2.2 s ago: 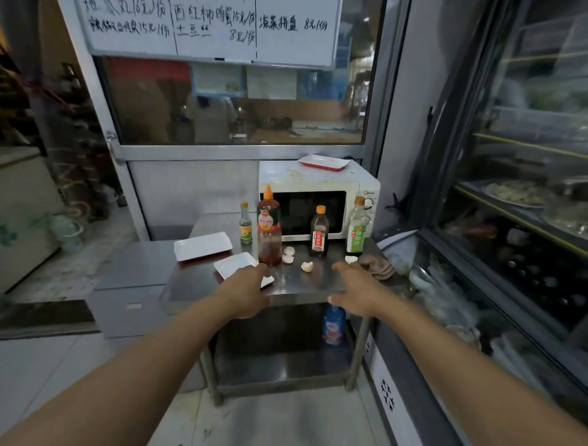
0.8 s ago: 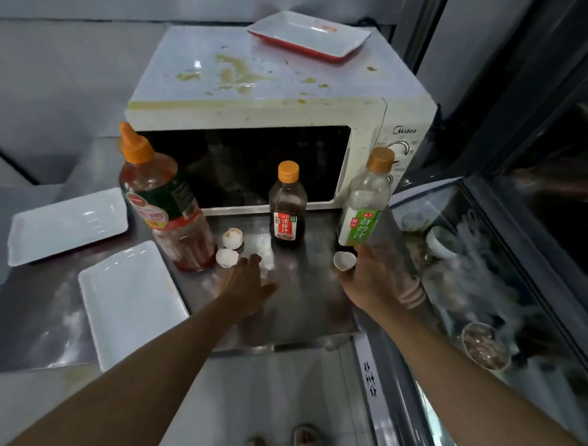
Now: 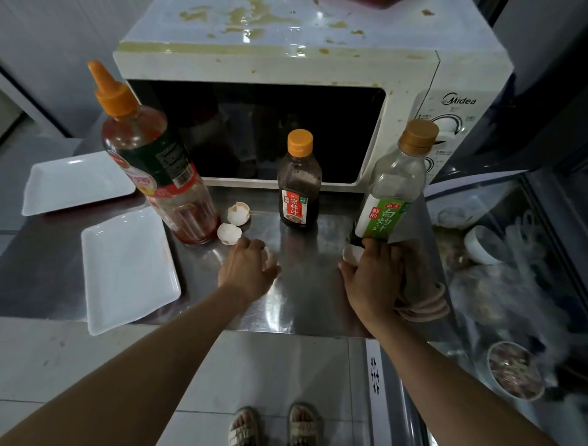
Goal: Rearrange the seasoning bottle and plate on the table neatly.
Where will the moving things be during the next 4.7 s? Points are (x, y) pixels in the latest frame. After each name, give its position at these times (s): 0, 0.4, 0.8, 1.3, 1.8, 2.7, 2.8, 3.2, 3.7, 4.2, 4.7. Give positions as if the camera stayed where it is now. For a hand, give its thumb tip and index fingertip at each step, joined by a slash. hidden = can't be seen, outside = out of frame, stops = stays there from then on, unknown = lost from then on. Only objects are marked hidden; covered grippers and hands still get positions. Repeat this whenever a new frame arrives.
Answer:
eggshell half: (267, 257) (270, 260) (271, 260) (267, 260) (269, 261) (201, 253) (196, 250) (185, 249) (191, 248) (205, 244) (205, 248)
eggshell half: (353, 255) (350, 256) (348, 257) (346, 257) (346, 258) (267, 236) (250, 231) (223, 233) (240, 238) (244, 207) (241, 212)
left hand: (278, 265)/(264, 243) (276, 267)/(265, 249) (278, 268)/(271, 249) (275, 265)/(263, 247) (277, 267)/(265, 249) (210, 262)/(199, 242) (204, 257)/(192, 238) (194, 251)/(186, 236) (196, 253)/(192, 235) (215, 250)/(203, 232) (214, 255)/(204, 235)
right hand: (342, 260)/(365, 244) (341, 261)/(360, 248) (337, 263)/(356, 244) (335, 261)/(352, 241) (333, 262)/(352, 240) (259, 247)/(265, 218) (246, 242)/(250, 214) (219, 242)/(223, 217) (237, 244)/(241, 223) (244, 213)/(244, 188) (242, 217)/(238, 197)

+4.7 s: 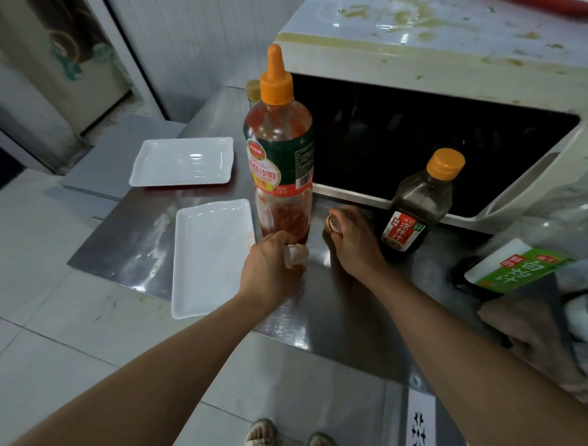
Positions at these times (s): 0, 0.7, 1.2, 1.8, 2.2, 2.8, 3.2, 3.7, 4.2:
eggshell half: (296, 255) (300, 258) (304, 264) (319, 264) (352, 253) (400, 274) outside hidden hidden
eggshell half: (334, 223) (336, 236) (343, 253) (368, 258) (416, 254) (555, 363) hidden hidden hidden
eggshell half: (328, 224) (331, 236) (339, 254) (364, 259) (411, 257) (544, 369) hidden hidden hidden
left hand: (303, 265)/(296, 241) (305, 269)/(301, 243) (310, 273)/(305, 246) (330, 275)/(319, 247) (361, 270)/(354, 230) (397, 302)/(415, 254) outside unknown
right hand: (332, 229)/(331, 208) (329, 240)/(332, 218) (337, 259)/(340, 238) (356, 263)/(361, 239) (402, 261)/(404, 223) (514, 356)/(558, 298) unknown

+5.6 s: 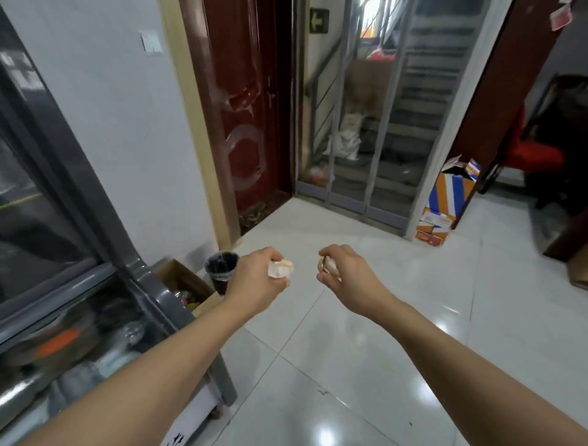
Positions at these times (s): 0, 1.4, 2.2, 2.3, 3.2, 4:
eggshell half: (280, 269) (301, 145) (263, 150) (256, 151) (220, 169) (224, 243)
eggshell half: (330, 266) (319, 137) (269, 140) (260, 142) (215, 163) (221, 234)
eggshell half: (322, 266) (316, 138) (268, 142) (259, 144) (216, 164) (222, 236)
left hand: (290, 277)/(284, 259) (306, 148)/(300, 143) (269, 151)/(260, 149) (261, 152)/(252, 150) (223, 168)/(216, 169) (228, 240)/(221, 244)
right hand: (318, 271)/(319, 251) (314, 141)/(309, 134) (271, 144)/(262, 141) (263, 146)/(254, 143) (221, 164)/(212, 166) (225, 235)/(217, 238)

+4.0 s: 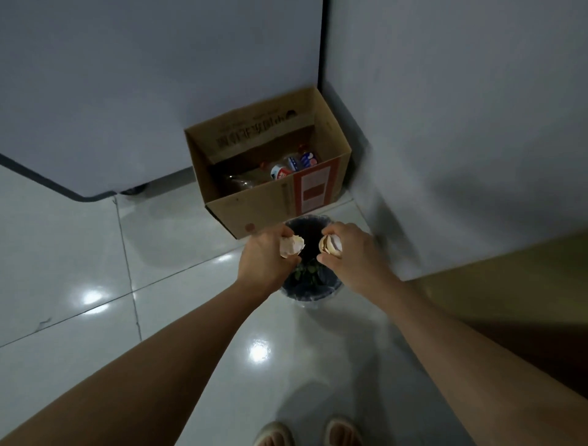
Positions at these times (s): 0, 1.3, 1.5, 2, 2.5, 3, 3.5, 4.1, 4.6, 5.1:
left hand: (300, 258)/(292, 235) (286, 257)/(283, 228) (272, 235)/(265, 198) unknown
right hand: (317, 254)/(322, 230) (320, 273)/(320, 237) (324, 259)/(319, 210) unknown

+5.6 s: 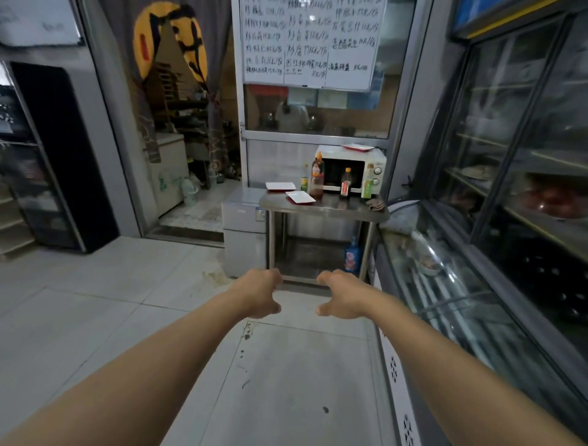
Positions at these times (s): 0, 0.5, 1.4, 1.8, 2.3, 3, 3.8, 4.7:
ketchup squeeze bottle with orange nozzle: (317, 176) (317, 176) (317, 176) (317, 176) (317, 176) (317, 176) (320, 173) (333, 170)
left hand: (280, 306)/(280, 279) (277, 242)/(277, 227) (286, 185)/(287, 179) (296, 177)/(295, 172) (300, 172)/(300, 167) (316, 173)/(312, 168) (325, 176)/(318, 170) (338, 173)/(331, 167)
right hand: (314, 308)/(317, 275) (303, 242)/(304, 223) (306, 186)/(311, 177) (313, 175)/(316, 170) (315, 170)/(321, 164) (323, 177)/(330, 173) (334, 183)/(340, 180) (362, 179)/(379, 175)

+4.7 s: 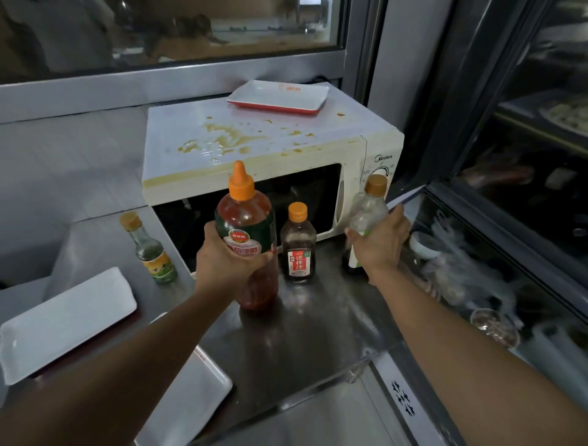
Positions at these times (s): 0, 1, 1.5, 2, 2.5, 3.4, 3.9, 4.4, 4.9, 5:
ketchup squeeze bottle with orange nozzle: (247, 241) (141, 266) outside outside outside (55, 175) (123, 173) (134, 178) (159, 173) (163, 170)
large soy sauce bottle with green label: (365, 225) (330, 231) (56, 298) outside outside (82, 166) (122, 166) (129, 168) stops
left hand: (273, 254)/(232, 225) (164, 285)/(106, 235) outside outside outside (48, 177)/(44, 156) (120, 178)/(114, 157) (131, 190)/(121, 168) (152, 205)/(137, 187) (156, 201)/(139, 185)
right hand: (348, 228)/(399, 204) (302, 225)/(353, 211) outside/(79, 254) outside outside/(3, 144) (51, 157)/(93, 145) (97, 160)/(134, 146) (105, 162)/(140, 151) (110, 165)/(138, 157) (109, 166)/(136, 157)

